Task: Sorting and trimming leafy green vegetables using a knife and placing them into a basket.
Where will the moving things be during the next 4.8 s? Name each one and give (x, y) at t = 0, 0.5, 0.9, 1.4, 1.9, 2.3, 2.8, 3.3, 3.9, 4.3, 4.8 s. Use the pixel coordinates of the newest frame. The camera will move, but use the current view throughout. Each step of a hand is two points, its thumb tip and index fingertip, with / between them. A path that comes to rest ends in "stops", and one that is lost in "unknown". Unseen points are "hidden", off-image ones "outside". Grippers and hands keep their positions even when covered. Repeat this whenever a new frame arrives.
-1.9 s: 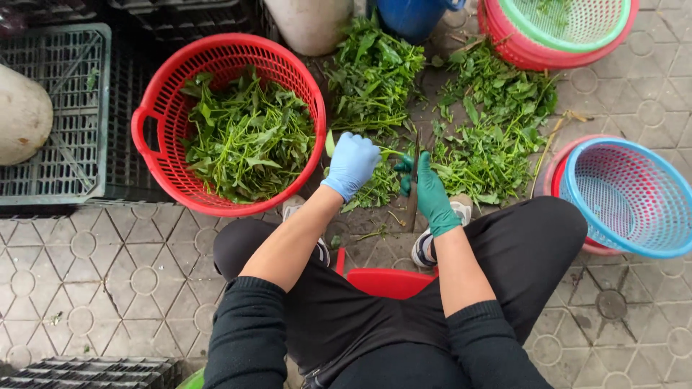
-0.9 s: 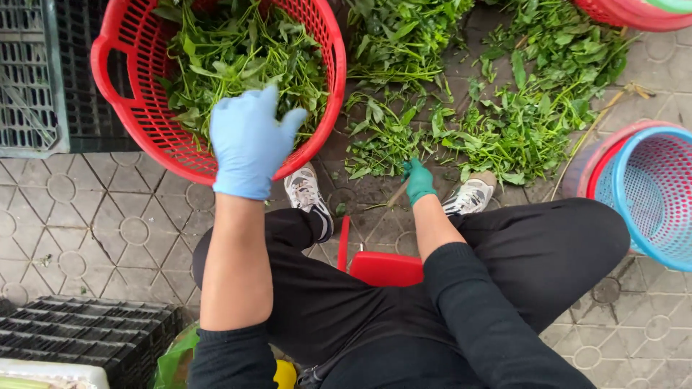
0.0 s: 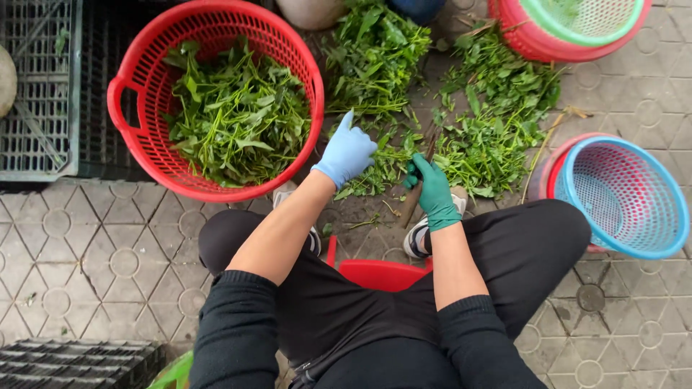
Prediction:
knife with wooden handle: (421, 178) (400, 187) (420, 191) (383, 187) (419, 197) (421, 167) (422, 182) (383, 204) (408, 182) (414, 183) (429, 181)
leafy green sprig: (391, 158) (382, 149) (304, 106) hidden hidden hidden hidden hidden hidden hidden hidden
leafy green sprig: hidden hidden hidden hidden (388, 173) (379, 144) (347, 137) hidden hidden hidden hidden
leafy green sprig: hidden hidden hidden hidden hidden hidden hidden hidden (374, 168) (393, 150) (307, 101)
left hand: (371, 162)/(368, 151) (374, 157)/(367, 155) (294, 122)/(292, 128) (320, 143)/(305, 116) (381, 154)/(385, 147) (376, 144)/(369, 147) (330, 158)/(330, 159) (327, 165)/(314, 136) (357, 149)/(354, 146) (385, 153)/(380, 150) (329, 128)/(330, 132)
right hand: (414, 154)/(412, 161) (399, 154)/(394, 158) (435, 163)/(424, 163) (383, 194)/(385, 188) (390, 177)/(400, 167) (431, 152)/(410, 151) (445, 148)/(432, 152) (388, 181)/(380, 186) (391, 169)/(393, 171) (424, 151)/(398, 156) (451, 151)/(436, 152)

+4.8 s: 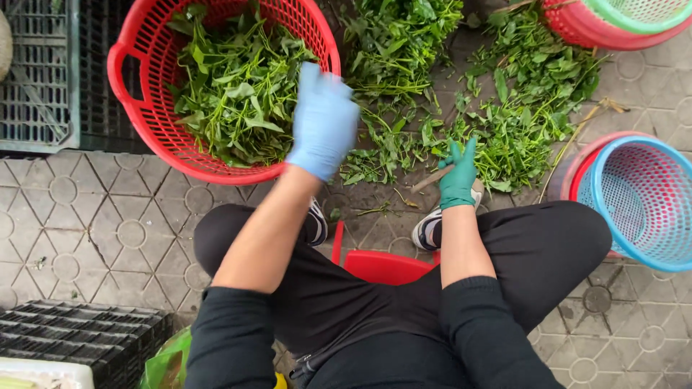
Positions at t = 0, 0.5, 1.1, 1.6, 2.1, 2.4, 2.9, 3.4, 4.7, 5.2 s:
knife with wooden handle: (446, 171) (383, 155) (423, 153) (435, 173) (426, 168) (414, 188) (416, 160) (448, 159) (415, 159) (391, 138)
leafy green sprig: hidden hidden (401, 127) (411, 142) (340, 130) hidden hidden hidden hidden hidden
leafy green sprig: hidden hidden hidden hidden hidden hidden (401, 145) (415, 143) hidden hidden
left hand: (345, 110)/(346, 115) (324, 139)/(311, 103) (369, 124)/(378, 119) (405, 139)/(400, 135) (375, 135)/(378, 148) (290, 102)/(256, 71) (343, 142)/(331, 108) (403, 140)/(405, 137) (287, 95)/(263, 69) (332, 130)/(320, 96)
right hand: (474, 140)/(456, 139) (377, 154)/(380, 151) (409, 132)/(408, 135) (456, 138)/(419, 141) (452, 123)/(434, 121) (419, 157)/(411, 160) (403, 161)/(408, 159) (418, 152)/(426, 145) (408, 151)/(409, 147) (387, 145)/(393, 141)

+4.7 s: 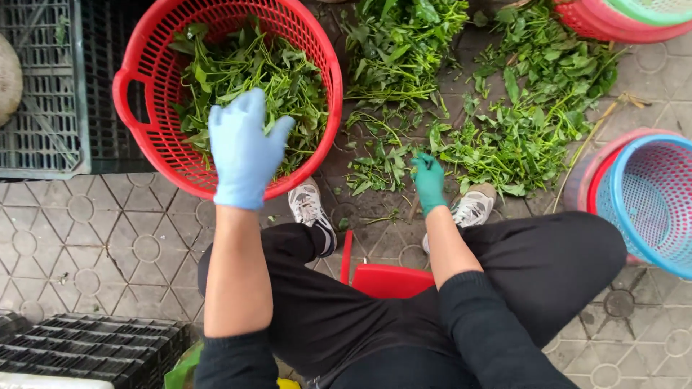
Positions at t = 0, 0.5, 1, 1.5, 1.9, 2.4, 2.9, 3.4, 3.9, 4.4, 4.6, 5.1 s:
knife with wooden handle: (425, 168) (400, 145) (446, 152) (438, 199) (413, 192) (414, 205) (413, 161) (493, 136) (393, 97) (413, 113) (404, 151) (426, 207)
leafy green sprig: hidden hidden (393, 117) (408, 114) (422, 147) (248, 69) hidden hidden hidden hidden hidden hidden
small heap of leaf scraps: (379, 169) (379, 169) (379, 169) (379, 169) (379, 169) (379, 169) (432, 147) (497, 155) hidden hidden hidden hidden
bunch of leafy greens: hidden hidden hidden hidden hidden (396, 73) (396, 73) (396, 73) (396, 48) (399, 73) (397, 108) (379, 125)
left hand: (289, 119)/(264, 94) (337, 154)/(322, 120) (382, 138)/(386, 124) (389, 125)/(384, 125) (398, 152)/(392, 155) (302, 142)/(277, 112) (349, 185)/(342, 151) (380, 187)/(368, 169) (381, 192)/(373, 155) (382, 204)/(376, 166) (382, 191)/(371, 164) (359, 169)/(352, 139)
right hand: (417, 160)/(418, 156) (395, 152)/(402, 148) (417, 144)/(423, 140) (447, 158)/(430, 149) (413, 146)/(411, 138) (421, 182)/(419, 180) (411, 171)/(408, 174) (498, 137)/(493, 130) (413, 61)/(403, 81) (422, 84)/(418, 98) (414, 116)/(410, 127) (427, 179)/(424, 183)

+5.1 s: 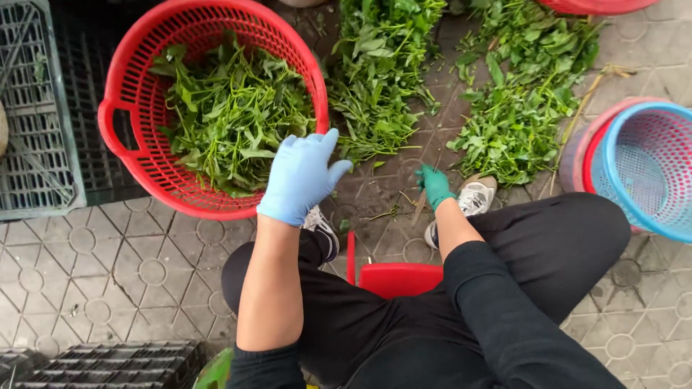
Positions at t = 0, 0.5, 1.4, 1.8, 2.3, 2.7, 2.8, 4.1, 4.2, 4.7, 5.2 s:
knife with wooden handle: (423, 194) (404, 152) (431, 174) (416, 170) (416, 190) (413, 181) (410, 181) (418, 184) (418, 183) (414, 175) (434, 164)
leafy green sprig: hidden hidden (390, 163) (379, 158) (376, 143) (390, 149) (388, 149) hidden hidden hidden hidden
left hand: (346, 163)/(336, 133) (346, 173)/(333, 141) (394, 165)/(393, 156) (391, 159)/(393, 156) (379, 148)/(379, 141) (393, 149)/(391, 151) (389, 153)/(384, 152) (265, 147)/(237, 143) (297, 161)/(272, 150) (321, 166)/(305, 139) (374, 148)/(372, 132)
right hand: (420, 166)/(418, 170) (391, 158)/(396, 156) (410, 158)/(414, 153) (389, 157)/(396, 151) (433, 147)/(399, 147) (416, 153)/(405, 145) (410, 153)/(402, 151) (420, 156)/(415, 165) (421, 154)/(415, 158) (404, 143)/(407, 144) (430, 126)/(428, 133)

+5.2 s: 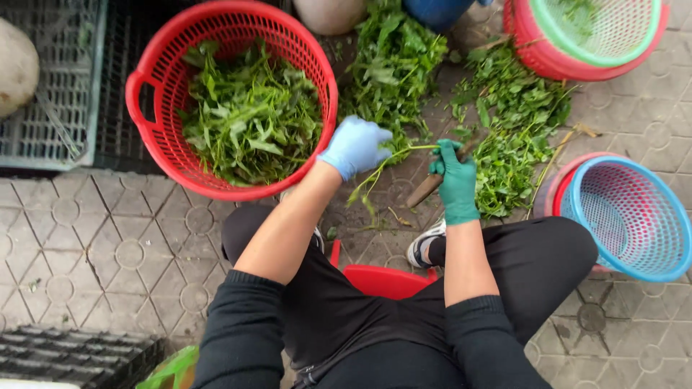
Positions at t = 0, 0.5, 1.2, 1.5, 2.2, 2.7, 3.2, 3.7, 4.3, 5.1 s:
knife with wooden handle: (441, 175) (461, 191) (436, 195) (407, 209) (404, 179) (411, 193) (397, 195) (365, 223) (456, 178) (409, 182)
long thin green sprig: (389, 159) (410, 142) (302, 111) hidden hidden hidden hidden hidden hidden hidden
leafy green sprig: hidden hidden hidden hidden hidden hidden hidden hidden (447, 174) (378, 156)
left hand: (390, 153)/(389, 140) (389, 150)/(389, 155) (291, 120)/(292, 124) (323, 154)/(303, 132) (365, 155)/(356, 141) (387, 157)/(388, 158) (372, 183)/(370, 181) (323, 147)/(302, 112) (342, 160)/(334, 127) (367, 148)/(364, 131)
right hand: (441, 141)/(438, 147) (503, 159)/(452, 156) (462, 184)/(442, 179) (405, 180)/(406, 182) (395, 162)/(395, 162) (426, 158)/(400, 155) (404, 157)/(399, 152) (340, 225)/(331, 216) (446, 180)/(452, 182) (391, 176)/(396, 174)

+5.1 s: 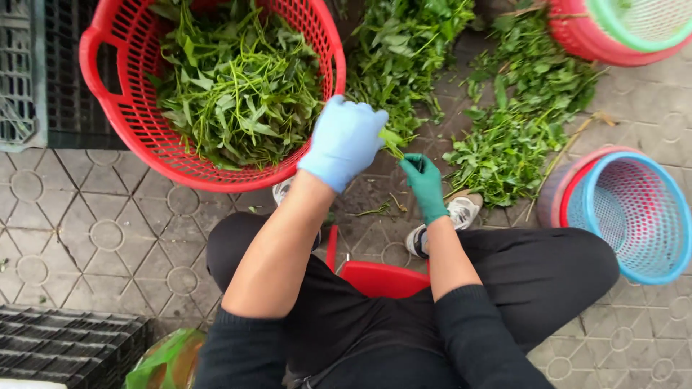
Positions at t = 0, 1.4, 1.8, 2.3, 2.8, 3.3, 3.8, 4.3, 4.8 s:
knife with wooden handle: (419, 171) (405, 186) (405, 157) (423, 179) (436, 203) (403, 201) (407, 186) (400, 173) (424, 177)
leafy green sprig: hidden hidden (394, 139) (411, 143) (394, 158) (402, 159) hidden hidden hidden
long thin green sprig: hidden hidden hidden hidden hidden hidden (381, 147) (378, 153) (393, 162)
left hand: (383, 139)/(381, 120) (344, 170)/(334, 133) (352, 171)/(343, 131) (401, 159)/(405, 158) (392, 156)/(385, 149) (394, 166)/(390, 166) (279, 108)/(230, 59) (343, 166)/(332, 123) (363, 134)/(357, 122)
right hand: (401, 163)/(406, 160) (405, 156)/(413, 153) (396, 153)/(398, 158) (403, 164)/(408, 165) (461, 167)/(424, 162) (423, 151)/(412, 147) (417, 159)/(414, 156) (402, 149)/(402, 157) (422, 152)/(426, 161)

